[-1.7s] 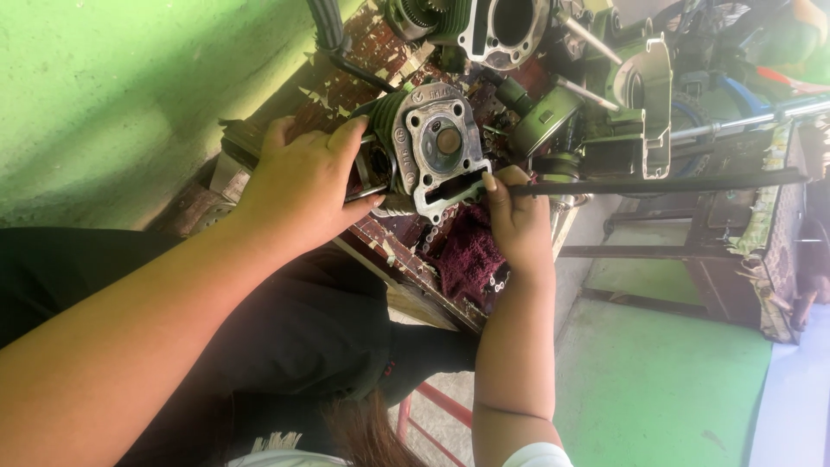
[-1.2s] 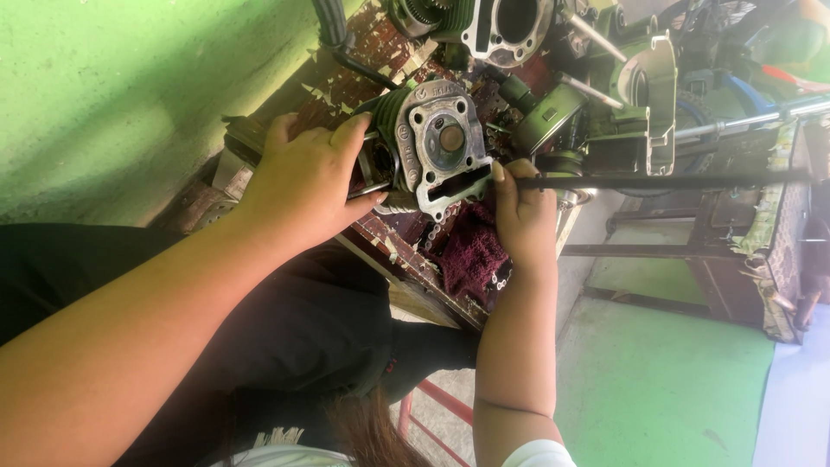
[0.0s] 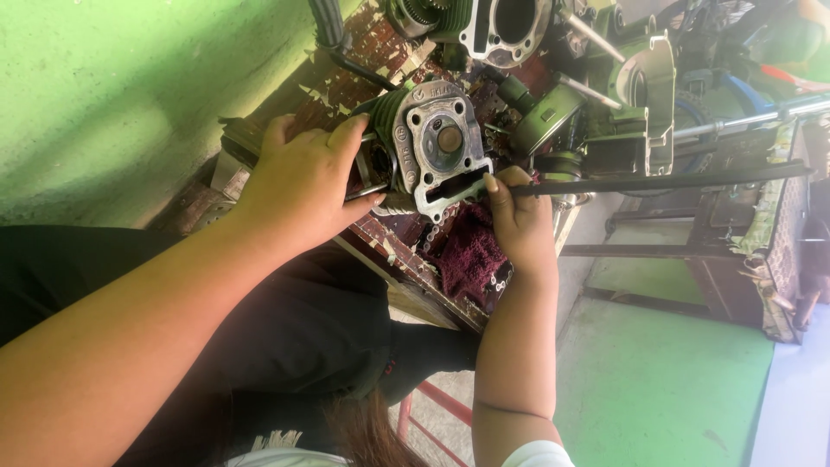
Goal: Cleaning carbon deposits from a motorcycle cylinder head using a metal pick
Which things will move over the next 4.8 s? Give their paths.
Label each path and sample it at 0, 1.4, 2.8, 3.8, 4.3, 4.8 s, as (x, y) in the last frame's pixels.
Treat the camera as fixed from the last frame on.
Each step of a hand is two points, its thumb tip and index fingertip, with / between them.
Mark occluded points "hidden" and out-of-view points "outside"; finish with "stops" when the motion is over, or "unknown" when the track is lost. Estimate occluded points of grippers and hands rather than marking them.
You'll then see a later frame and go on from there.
long black metal pick: (651, 182) (655, 189) (657, 190) (665, 193) (649, 173) (646, 175)
right hand: (487, 178)/(491, 197) (490, 173)/(491, 191) (493, 171)/(498, 185) (511, 158)/(501, 183) (493, 149)/(492, 169) (497, 147)/(497, 167)

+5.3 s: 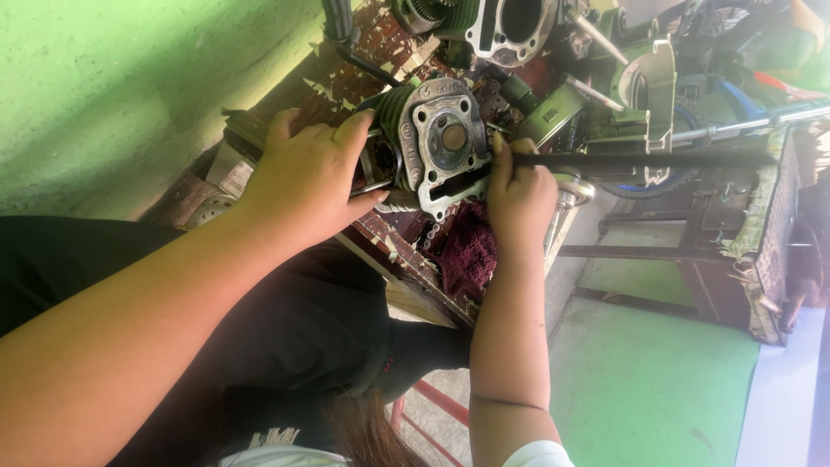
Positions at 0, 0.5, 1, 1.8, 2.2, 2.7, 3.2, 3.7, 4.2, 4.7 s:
long black metal pick: (638, 160) (661, 153) (641, 145) (662, 189) (659, 179) (664, 201) (660, 196) (642, 201) (638, 196) (647, 179)
right hand: (500, 138)/(498, 163) (507, 144)/(504, 166) (501, 139)/(495, 161) (508, 162)/(500, 185) (508, 159)/(500, 181) (505, 159)/(501, 184) (496, 165)/(493, 186) (487, 163)/(483, 182) (487, 163)/(480, 183) (487, 174)/(489, 196)

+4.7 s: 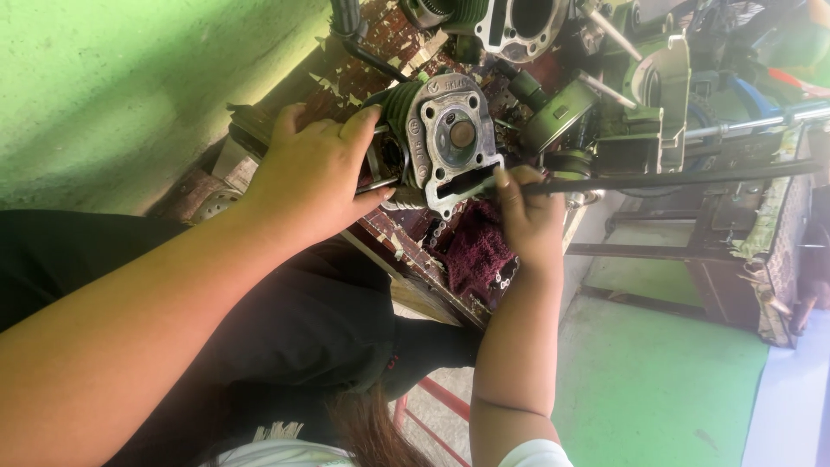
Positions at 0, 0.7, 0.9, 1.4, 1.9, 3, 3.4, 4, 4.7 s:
long black metal pick: (661, 180) (669, 163) (670, 171) (669, 159) (664, 168) (671, 187) (661, 162) (662, 218) (670, 193)
right hand: (496, 172)/(498, 195) (503, 178)/(504, 199) (506, 177)/(502, 201) (506, 171)/(503, 196) (500, 168)/(498, 189) (509, 173)/(505, 193) (494, 181)/(495, 203) (501, 164)/(498, 187) (528, 147)/(510, 172)

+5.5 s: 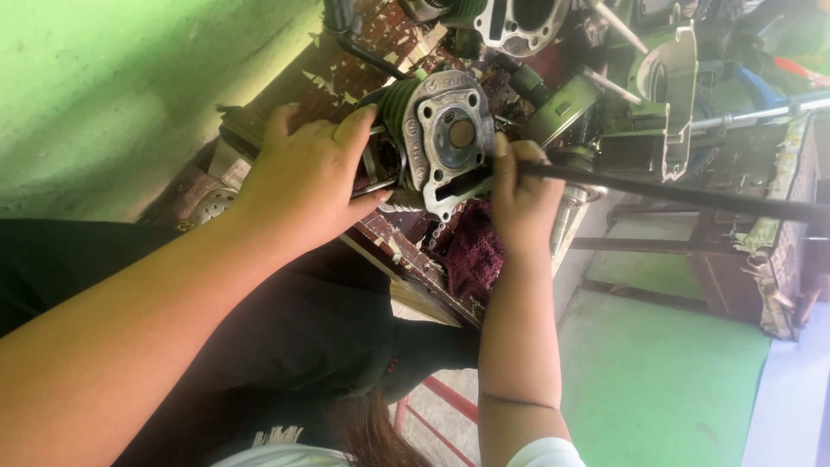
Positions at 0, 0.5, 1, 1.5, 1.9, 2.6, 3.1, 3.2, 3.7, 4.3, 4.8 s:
long black metal pick: (669, 193) (652, 182) (649, 167) (625, 222) (640, 198) (638, 192) (635, 221) (632, 189) (633, 146) (636, 110) (633, 189)
right hand: (500, 139)/(496, 166) (470, 149)/(476, 175) (464, 157)/(468, 181) (461, 155)/(467, 181) (454, 161)/(462, 184) (456, 166)/(461, 186) (455, 160)/(462, 183) (432, 175)/(435, 191) (441, 155)/(446, 173) (449, 161)/(456, 177) (441, 154)/(453, 166)

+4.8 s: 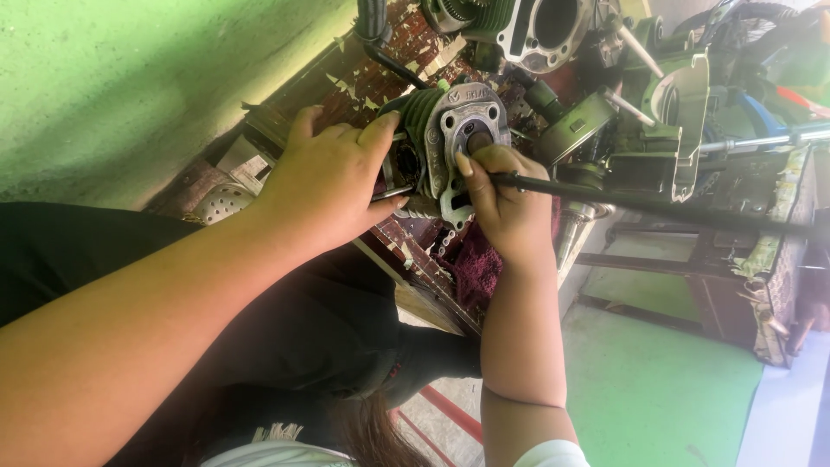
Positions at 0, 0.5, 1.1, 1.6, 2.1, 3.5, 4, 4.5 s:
long black metal pick: (651, 206) (636, 158) (648, 159) (668, 134) (675, 148) (658, 167) (649, 84) (660, 136)
right hand: (460, 160)/(471, 172) (446, 177)/(460, 188) (457, 169)/(470, 181) (507, 144)/(500, 172) (505, 148)/(501, 168) (466, 140)/(467, 157) (460, 125)/(467, 149) (446, 116)/(458, 139)

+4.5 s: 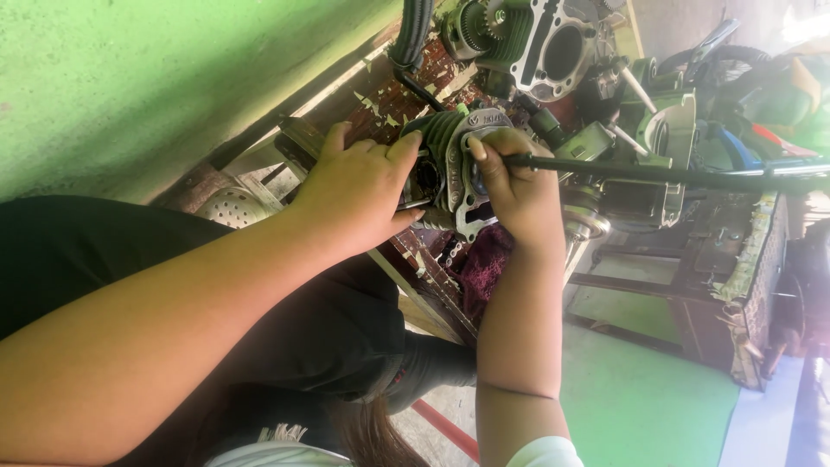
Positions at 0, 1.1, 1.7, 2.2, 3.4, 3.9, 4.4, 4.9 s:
long black metal pick: (659, 175) (649, 129) (649, 141) (645, 201) (648, 161) (643, 137) (690, 193) (653, 144)
left hand: (405, 214)/(409, 140) (404, 214)/(406, 137) (403, 213)/(406, 136) (403, 213)/(406, 137) (402, 212)/(406, 136) (408, 211)/(405, 128) (407, 211)/(405, 128) (382, 234)/(380, 157)
right hand: (471, 142)/(478, 162) (461, 164)/(472, 174) (470, 164)/(477, 177) (471, 155)/(479, 170) (501, 113)/(501, 135) (494, 116)/(489, 132) (568, 114)/(551, 128) (496, 139)/(495, 163)

